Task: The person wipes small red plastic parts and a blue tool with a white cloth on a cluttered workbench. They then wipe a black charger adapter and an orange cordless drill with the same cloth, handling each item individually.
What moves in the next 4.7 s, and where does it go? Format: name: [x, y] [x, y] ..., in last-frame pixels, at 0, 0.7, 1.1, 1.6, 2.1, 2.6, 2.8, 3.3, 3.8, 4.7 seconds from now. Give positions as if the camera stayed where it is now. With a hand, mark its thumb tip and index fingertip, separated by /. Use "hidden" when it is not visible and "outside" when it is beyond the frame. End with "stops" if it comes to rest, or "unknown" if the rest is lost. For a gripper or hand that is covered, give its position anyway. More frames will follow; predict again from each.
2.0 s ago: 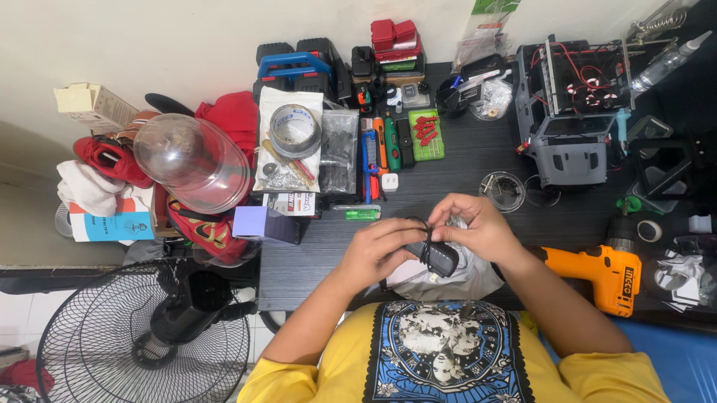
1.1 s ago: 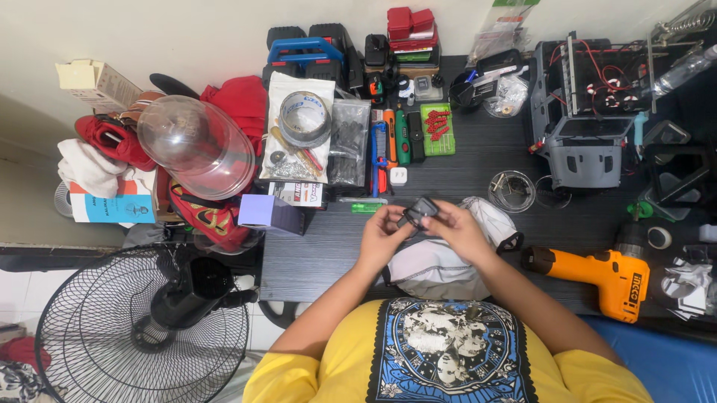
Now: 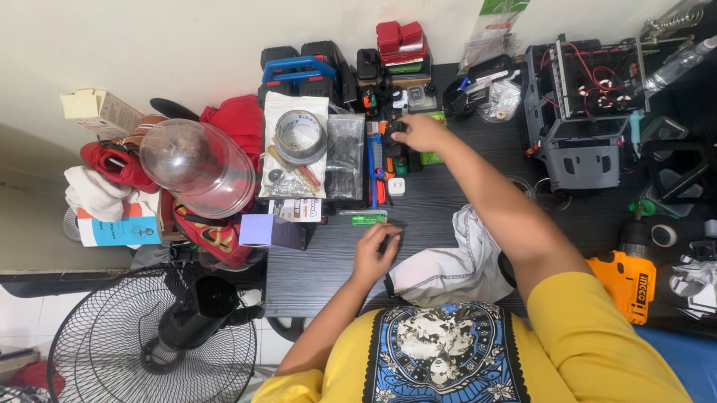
black charger adapter: [397, 132] [398, 155] stops
clear round dish with metal parts: [522, 188] [522, 188] [525, 195] [522, 198] [462, 202] [482, 152] [476, 138] stops
right hand: [394, 141]/[399, 127] [442, 136]/[447, 122] [510, 215]/[502, 167] [513, 223]/[500, 175] [454, 225]/[445, 170] [468, 173]/[488, 125] [459, 158]/[488, 116] [456, 153]/[479, 117] [540, 194]/[527, 182] [505, 147]/[501, 130]

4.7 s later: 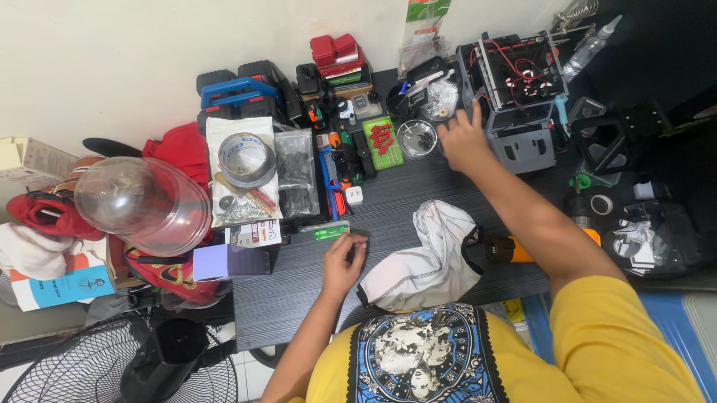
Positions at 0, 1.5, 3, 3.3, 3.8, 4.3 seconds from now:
white cloth with black trim: [428, 264] [428, 264] [530, 318] [547, 354] [500, 257] [487, 240]
orange cordless drill: [580, 237] [580, 237] [568, 262] [544, 270] [427, 266] [417, 270]
left hand: [364, 245]/[364, 240] [366, 251]/[366, 246] [523, 274]/[526, 247] [504, 289]/[496, 258] [400, 289]/[387, 263] [386, 288]/[380, 256]
right hand: [452, 145]/[446, 130] [460, 154]/[460, 117] [581, 322]/[557, 289] [599, 354]/[559, 315] [548, 270]/[515, 234] [512, 226]/[506, 219]

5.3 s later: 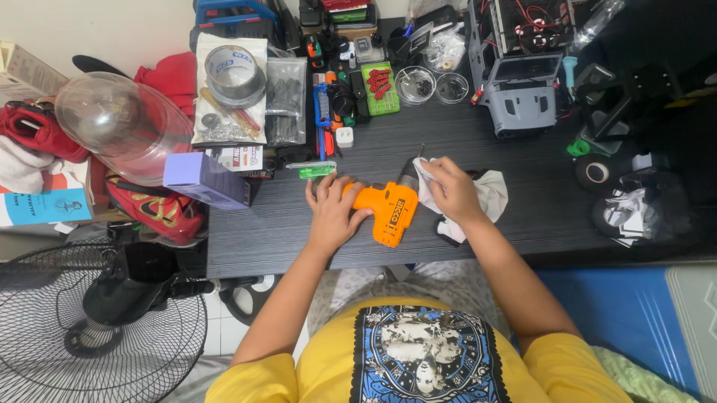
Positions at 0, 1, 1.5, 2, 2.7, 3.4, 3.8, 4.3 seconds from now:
white cloth with black trim: [468, 197] [470, 199] [472, 199] [468, 199] [286, 232] [271, 239] [274, 238] [302, 240]
orange cordless drill: [389, 208] [390, 212] [391, 213] [391, 213] [370, 210] [374, 204] [387, 213] [388, 213]
left hand: [374, 213]/[361, 186] [394, 222]/[384, 185] [390, 214]/[384, 185] [390, 214]/[385, 185] [273, 226]/[256, 218] [303, 244]/[285, 217] [303, 246]/[290, 214] [330, 254]/[331, 219]
right hand: [430, 180]/[421, 163] [432, 183]/[420, 170] [432, 182]/[421, 168] [438, 171]/[431, 159] [354, 199]/[343, 188] [358, 203]/[351, 187] [384, 200]/[377, 184] [394, 207]/[388, 193]

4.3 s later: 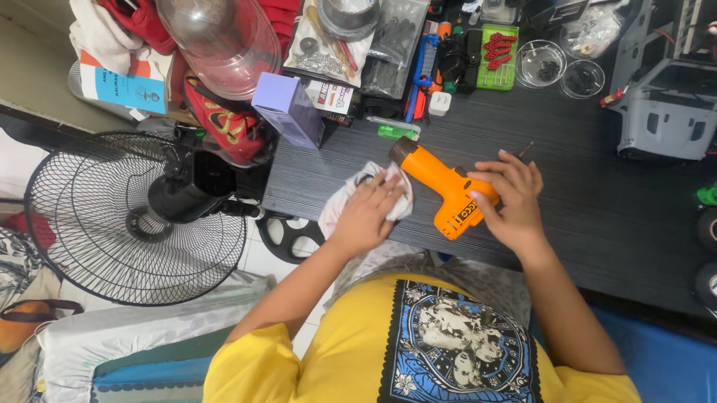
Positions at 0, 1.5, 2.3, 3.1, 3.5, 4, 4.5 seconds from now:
white cloth with black trim: [365, 199] [652, 210] [651, 207] [533, 120] [497, 127] [561, 171] [418, 225]
orange cordless drill: [463, 199] [461, 196] [461, 199] [460, 206] [458, 205] [451, 180] [447, 176]
left hand: [388, 222]/[401, 187] [426, 174]/[439, 155] [445, 197]/[447, 161] [425, 192]/[448, 170] [425, 187]/[444, 166] [422, 171]/[425, 145] [417, 170]/[421, 142]
right hand: [474, 194]/[473, 178] [598, 228]/[619, 202] [612, 228]/[643, 200] [515, 147]/[526, 112] [478, 156]/[482, 122] [536, 197]/[547, 163] [415, 238]/[405, 207]

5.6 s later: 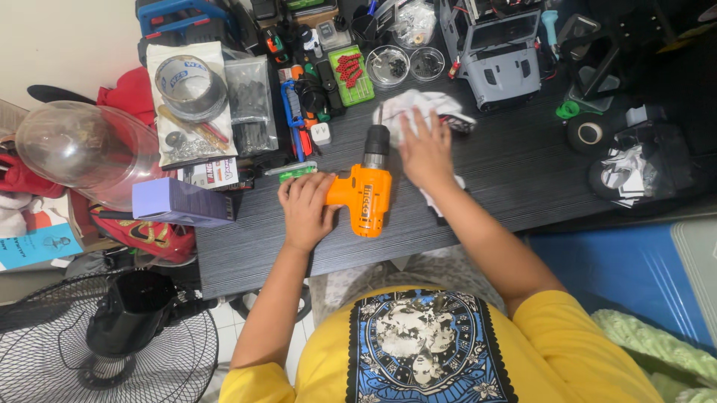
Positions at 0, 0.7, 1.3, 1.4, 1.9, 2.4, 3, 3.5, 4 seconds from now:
white cloth with black trim: [421, 121] [448, 150] [452, 153] [445, 158] [432, 179] [451, 190] [426, 174] [464, 183] [457, 175]
orange cordless drill: [365, 194] [375, 207] [371, 213] stops
left hand: [341, 201]/[331, 175] [348, 214]/[346, 188] [362, 215]/[363, 179] [396, 207]/[392, 167] [427, 147]/[432, 142] [444, 170]/[435, 127] [424, 159]/[421, 146] [373, 203]/[370, 189] [371, 225]/[366, 196]
right hand: [402, 146]/[404, 116] [460, 143]/[462, 132] [486, 127]/[480, 131] [477, 127]/[473, 129] [457, 172]/[451, 160] [460, 153]/[457, 156] [418, 175]/[444, 135] [478, 140]/[458, 128] [409, 148]/[410, 143]

